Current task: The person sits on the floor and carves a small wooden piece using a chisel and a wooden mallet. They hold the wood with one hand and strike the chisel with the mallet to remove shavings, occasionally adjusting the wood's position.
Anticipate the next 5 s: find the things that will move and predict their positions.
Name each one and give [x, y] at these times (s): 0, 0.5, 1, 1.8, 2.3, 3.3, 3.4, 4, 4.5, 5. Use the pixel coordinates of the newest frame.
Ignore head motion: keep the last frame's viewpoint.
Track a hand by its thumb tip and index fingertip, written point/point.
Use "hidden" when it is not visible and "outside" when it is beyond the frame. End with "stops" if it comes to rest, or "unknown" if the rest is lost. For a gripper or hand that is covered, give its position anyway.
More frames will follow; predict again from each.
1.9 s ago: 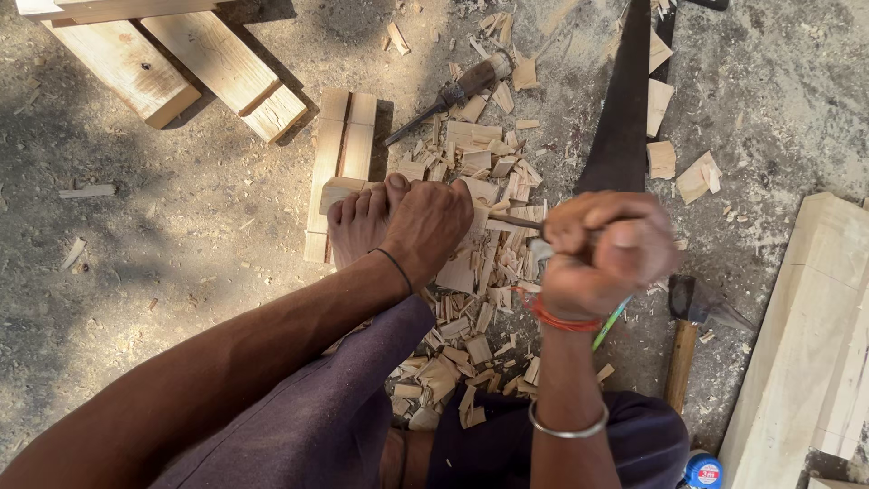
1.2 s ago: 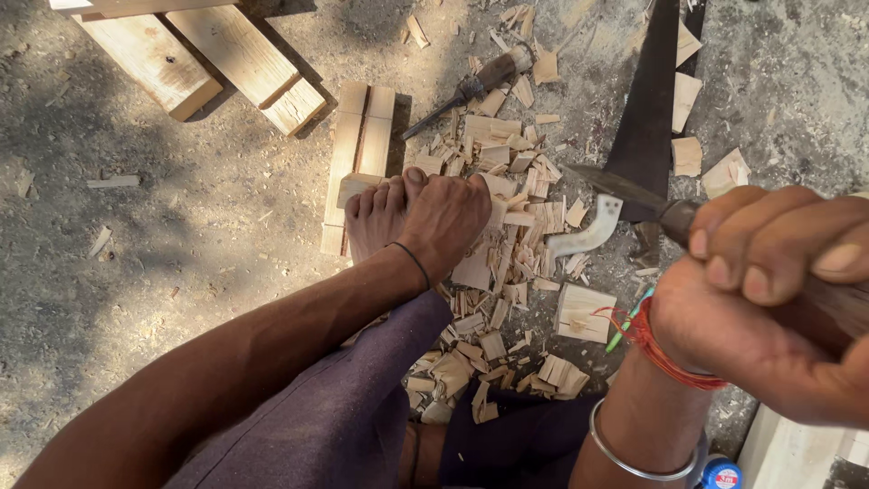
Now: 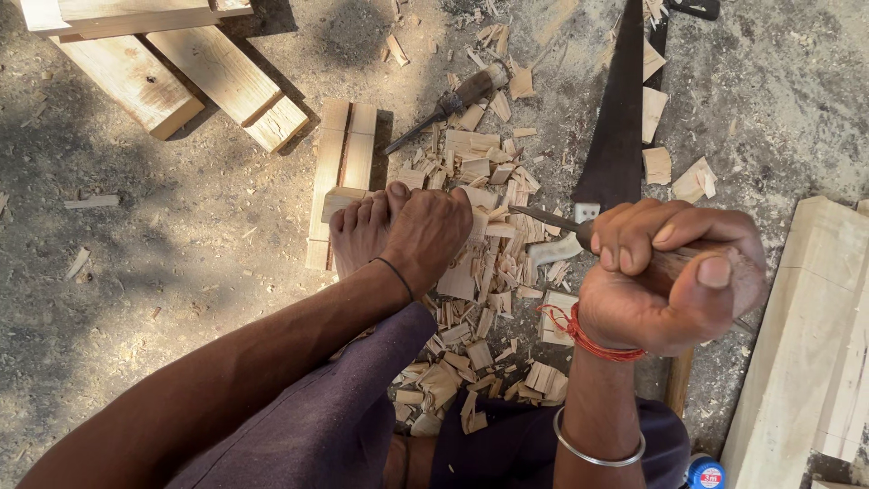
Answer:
wide chisel with frayed wooden handle: [622, 249] [589, 244] [608, 249] [627, 245] [620, 262] [640, 277] [638, 260] [576, 219] [671, 230] [572, 213]
small wooden block with tenon ends: [405, 211] [405, 211] [407, 212] [408, 211] [416, 214] [410, 193] [417, 214] [404, 212] stops
left hand: [439, 218]/[439, 219] [433, 216]/[441, 207] [432, 220]/[438, 220] [446, 220]/[442, 211] [480, 252]/[504, 221] [428, 240]/[425, 184] [445, 230]/[435, 197] [444, 243]/[435, 202] [449, 244]/[440, 200] [444, 243]/[431, 203]
right hand: [676, 248]/[632, 233] [629, 238]/[593, 234] [664, 257]/[630, 241] [705, 227]/[655, 225] [719, 220]/[658, 229] [737, 232]/[671, 242] [728, 212]/[665, 226] [629, 153]/[592, 168] [637, 191]/[602, 193] [664, 179]/[623, 182]

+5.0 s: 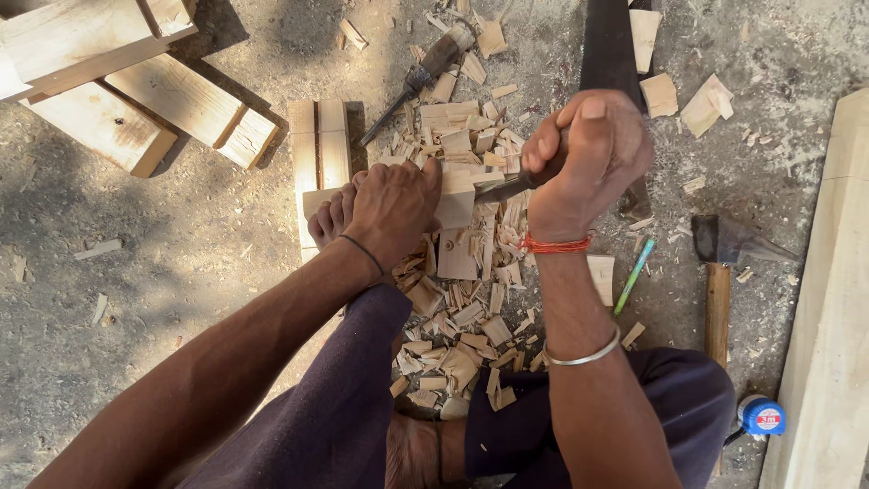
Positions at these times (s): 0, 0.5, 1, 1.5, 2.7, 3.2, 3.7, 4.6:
wide chisel with frayed wooden handle: [540, 173] [578, 145] [563, 150] [523, 170] [543, 185] hidden hidden [497, 192]
small wooden block with tenon ends: [390, 205] [389, 203] [388, 204] [388, 203] [457, 182] hidden hidden [321, 117]
left hand: [434, 226]/[413, 187] [433, 226]/[415, 188] [435, 227]/[417, 191] [436, 226]/[415, 188] [443, 201]/[430, 164] unknown
right hand: [632, 114]/[592, 126] [660, 47]/[602, 86] [614, 77]/[582, 98] [581, 75]/[558, 116] [520, 154]/[535, 154] outside unknown

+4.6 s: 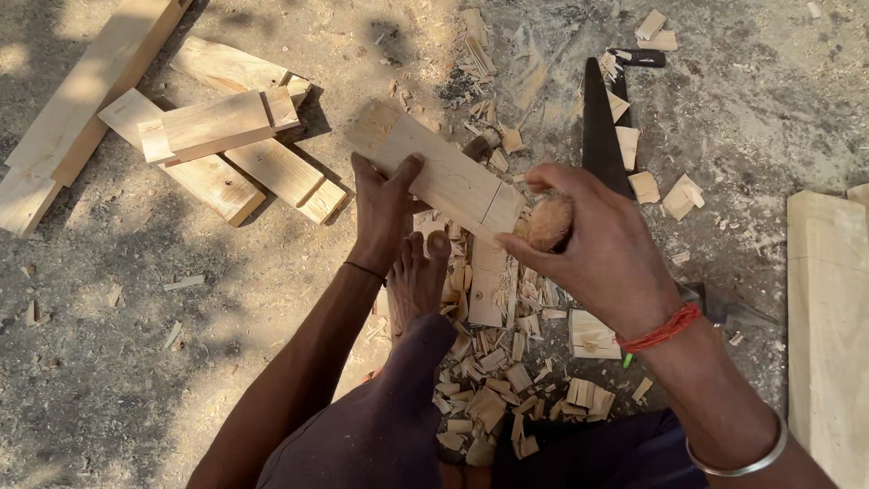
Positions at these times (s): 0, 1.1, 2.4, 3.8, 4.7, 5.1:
wide chisel with frayed wooden handle: [543, 221] [514, 248] [549, 169] [540, 192] [517, 161] [525, 160]
small wooden block with tenon ends: [437, 171] [464, 246] [435, 243] stops
adze hammer with wooden handle: [693, 299] [693, 299] [711, 337] [666, 205] [668, 292] [680, 329]
left hand: [420, 161]/[389, 149] [405, 227]/[400, 230] [587, 196]/[577, 164] [571, 214]/[566, 188] [556, 176]/[541, 164] [563, 177]/[541, 155]
right hand: [503, 248]/[529, 185] [511, 272]/[502, 238] [697, 359]/[721, 360] [639, 208]/[655, 203] [618, 290]/[630, 302] [647, 306]/[652, 324]

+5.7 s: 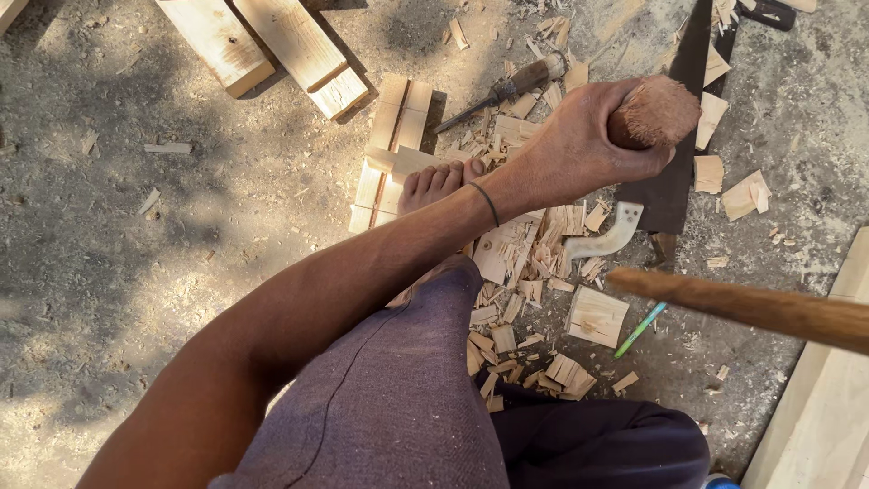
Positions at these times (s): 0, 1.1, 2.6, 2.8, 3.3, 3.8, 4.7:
wide chisel with frayed wooden handle: [638, 122] [601, 142] [627, 132] [615, 123] [614, 123] [625, 128] [601, 147]
adze hammer with wooden handle: [787, 312] [750, 294] [729, 316] [727, 318] [728, 323] [802, 318] [722, 245]
left hand: [666, 163]/[660, 118] [628, 173]/[624, 146] [662, 174]/[656, 135] [653, 163]/[645, 122] [652, 164]/[644, 119] [650, 164]/[650, 122] [630, 186]/[627, 152]
right hand: [792, 266]/[795, 302] [691, 239]/[695, 275] [708, 261]/[703, 296] [706, 262]/[701, 294] [704, 269]/[697, 298] outside/[849, 293] [694, 214]/[696, 260]

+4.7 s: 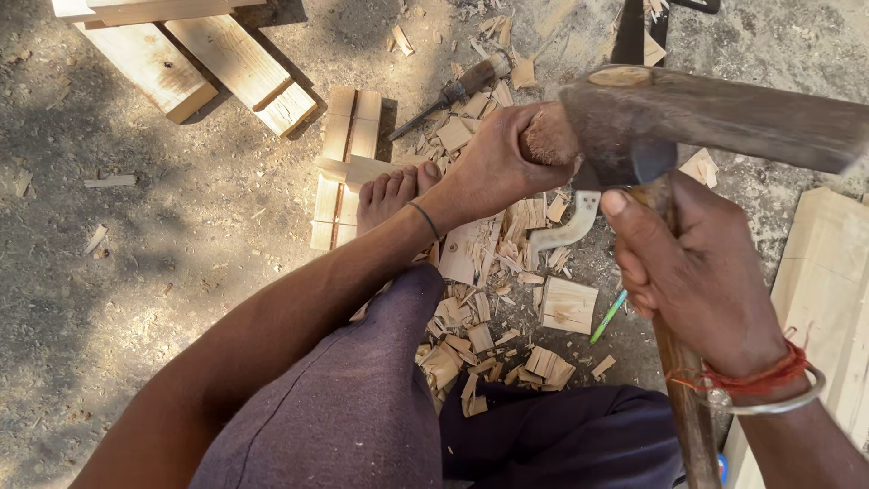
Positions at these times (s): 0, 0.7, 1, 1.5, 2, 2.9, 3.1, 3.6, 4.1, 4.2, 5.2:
wide chisel with frayed wooden handle: [543, 140] [543, 121] [549, 122] [561, 117] [542, 127] [562, 152] [568, 153] [548, 169] [531, 174] [531, 179] [529, 149]
adze hammer with wooden handle: [659, 224] [701, 281] [685, 340] [676, 343] [679, 335] [753, 306] [744, 307] [737, 312] [763, 324] [718, 274] [677, 348]
left hand: [574, 175]/[569, 143] [579, 162]/[570, 138] [590, 102]/[587, 84] [609, 158]/[587, 80] [578, 156]/[567, 128] [591, 185]/[585, 158] [592, 196]/[583, 169] [566, 209]/[567, 177] [557, 211]/[551, 189] [553, 218]/[554, 188] [568, 185]/[541, 182]
right hand: [629, 197]/[638, 241] [648, 245]/[643, 267] [649, 295]/[640, 327] [643, 301]/[635, 326] [652, 290]/[641, 318] [696, 273]/[699, 316] [745, 265]/[743, 304] [766, 234]/[755, 286] [783, 222]/[742, 283] [657, 238]/[653, 238] [634, 303]/[631, 328]

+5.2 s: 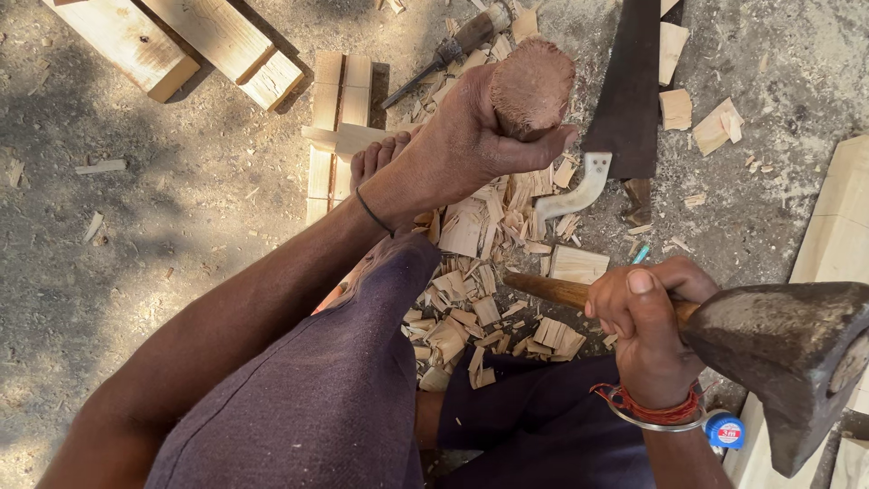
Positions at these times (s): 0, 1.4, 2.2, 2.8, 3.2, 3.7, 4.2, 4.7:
wide chisel with frayed wooden handle: [523, 106] [535, 138] [525, 127] [518, 193] [483, 64] [495, 96] [547, 148] [525, 136]
adze hammer with wooden handle: [690, 321] [667, 224] [762, 237] [670, 263] [673, 313] [662, 312] [756, 303] [717, 239]
left hand: [567, 145]/[538, 144] [582, 167]/[574, 141] [555, 167]/[535, 152] [538, 218]/[545, 166] [539, 92]/[522, 86] [545, 128]/[528, 121] [578, 190]/[586, 140] [550, 176]/[550, 139]
right hand: [642, 273]/[639, 300] [686, 212]/[685, 254] [711, 182]/[712, 253] [597, 241]/[604, 264] [623, 269]/[631, 290] [604, 274]/[608, 285] [698, 245]/[702, 267] [647, 223]/[652, 273]

